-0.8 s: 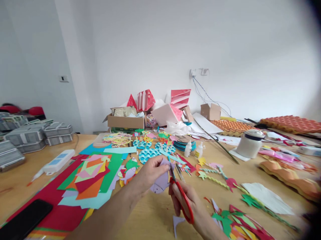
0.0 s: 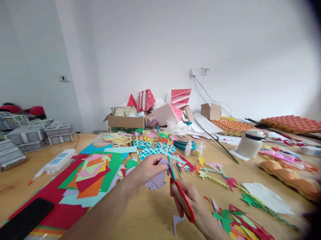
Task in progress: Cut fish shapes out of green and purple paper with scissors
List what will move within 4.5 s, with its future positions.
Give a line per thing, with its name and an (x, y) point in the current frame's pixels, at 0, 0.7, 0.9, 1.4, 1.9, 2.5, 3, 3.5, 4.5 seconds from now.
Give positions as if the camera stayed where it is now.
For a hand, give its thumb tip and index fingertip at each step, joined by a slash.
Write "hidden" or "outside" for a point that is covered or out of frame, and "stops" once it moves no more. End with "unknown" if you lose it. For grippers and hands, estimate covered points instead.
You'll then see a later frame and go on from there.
red-handled scissors: (180, 190) (178, 192) (185, 186) (183, 182) (188, 160) (175, 152) (156, 158) (161, 158) (163, 159)
purple paper fish cutout: (158, 178) (152, 174) (150, 168) (160, 192) (163, 158) (149, 140) (143, 137) (146, 141) hidden
left hand: (169, 166)/(169, 169) (163, 166)/(164, 168) (159, 161)/(161, 163) (167, 190)/(170, 186) (161, 153)/(165, 153) (157, 141)/(156, 144) (149, 135)/(151, 139) (153, 137)/(154, 137) unknown
right hand: (170, 183)/(172, 197) (167, 186)/(172, 200) (177, 179)/(179, 192) (169, 186)/(175, 186) (173, 159)/(178, 161) (167, 145)/(165, 155) (150, 154)/(151, 169) (155, 152)/(154, 167) (157, 153)/(154, 169)

